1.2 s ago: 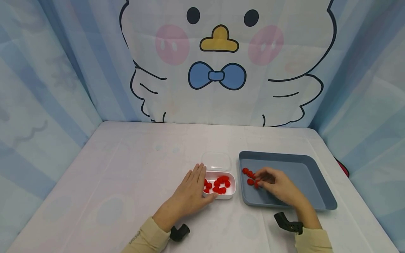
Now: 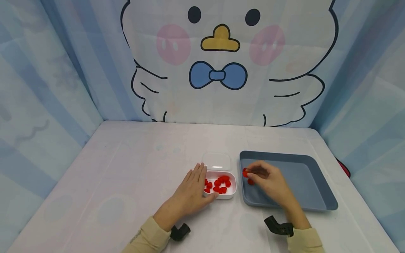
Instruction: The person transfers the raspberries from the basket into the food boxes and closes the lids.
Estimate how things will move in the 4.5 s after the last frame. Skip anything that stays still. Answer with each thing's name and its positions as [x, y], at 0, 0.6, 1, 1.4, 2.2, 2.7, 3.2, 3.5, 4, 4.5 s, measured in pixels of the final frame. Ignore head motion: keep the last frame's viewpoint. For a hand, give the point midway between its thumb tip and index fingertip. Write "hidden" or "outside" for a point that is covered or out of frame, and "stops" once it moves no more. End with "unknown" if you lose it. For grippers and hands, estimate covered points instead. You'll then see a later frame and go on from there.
metal tweezers: [254, 173] [241, 177] [239, 180] [237, 181] [245, 175] [256, 169] [262, 167] [264, 168] [265, 170] [265, 171]
red raspberry: [246, 174] [233, 179] [230, 181] [228, 192] stops
right hand: [247, 172] [235, 177] [233, 178] [232, 179] [240, 174] [250, 168] [256, 165] [258, 165] stops

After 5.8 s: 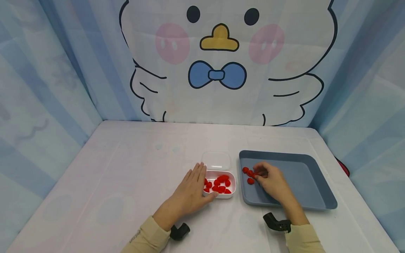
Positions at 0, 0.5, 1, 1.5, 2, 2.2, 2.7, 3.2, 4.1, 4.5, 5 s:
metal tweezers: [261, 176] [261, 176] [264, 169] [262, 167] [259, 167] [257, 167] [252, 167] [245, 170] [233, 176] [232, 176] [241, 170]
red raspberry: [255, 176] [255, 176] [258, 171] [255, 168] [252, 166] [250, 166] [245, 167] [238, 170] [226, 177] [225, 177] [229, 184]
right hand: [255, 172] [255, 172] [257, 168] [255, 164] [252, 163] [251, 163] [246, 164] [238, 167] [226, 174] [226, 175] [234, 169]

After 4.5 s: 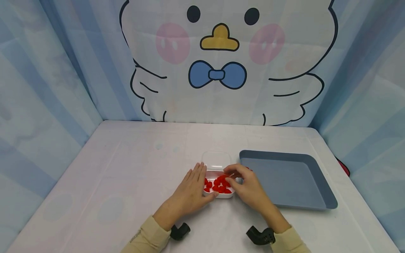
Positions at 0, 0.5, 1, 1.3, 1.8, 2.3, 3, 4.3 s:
metal tweezers: [232, 176] [241, 170] [253, 167] [258, 167] [258, 170] [256, 175] [255, 178] [257, 171]
red raspberry: [250, 181] [250, 181] [250, 181] [250, 181] [250, 181] [250, 181] [250, 181] [249, 172]
right hand: [226, 175] [234, 169] [245, 163] [251, 163] [251, 167] [250, 174] [249, 177] [250, 170]

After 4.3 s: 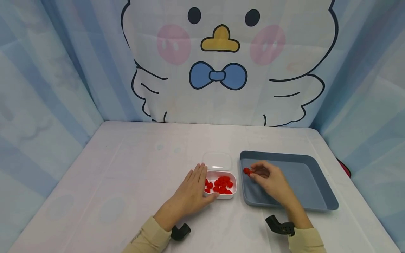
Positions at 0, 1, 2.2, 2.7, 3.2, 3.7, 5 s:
metal tweezers: [258, 171] [251, 170] [238, 178] [240, 176] [249, 171] [258, 168] [261, 173]
red raspberry: [250, 173] [244, 171] [232, 189] stops
right hand: [251, 171] [244, 169] [231, 176] [235, 174] [242, 170] [252, 165] [254, 169]

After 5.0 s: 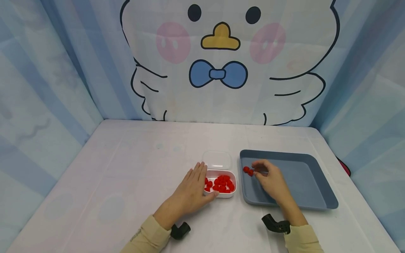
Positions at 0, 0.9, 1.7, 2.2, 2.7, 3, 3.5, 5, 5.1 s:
metal tweezers: [261, 171] [259, 173] [256, 173] [255, 173] [257, 171] [260, 169] [259, 167] [250, 168] [249, 169]
red raspberry: [251, 172] [251, 175] [249, 174] [248, 175] [251, 174] [252, 171] [251, 168] [243, 169] [242, 169]
right hand: [254, 167] [253, 170] [251, 172] [250, 172] [251, 171] [251, 170] [251, 168] [243, 167] [242, 167]

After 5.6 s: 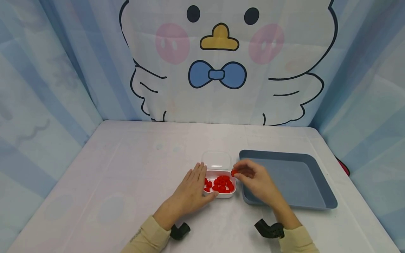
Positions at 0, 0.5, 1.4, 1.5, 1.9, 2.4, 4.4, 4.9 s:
metal tweezers: [241, 172] [238, 176] [249, 168] [251, 168] [254, 167] [256, 168] [251, 172] [251, 171]
red raspberry: [234, 173] [230, 176] [227, 179] stops
right hand: [235, 171] [231, 174] [242, 165] [243, 165] [247, 164] [249, 164] [246, 170] [246, 169]

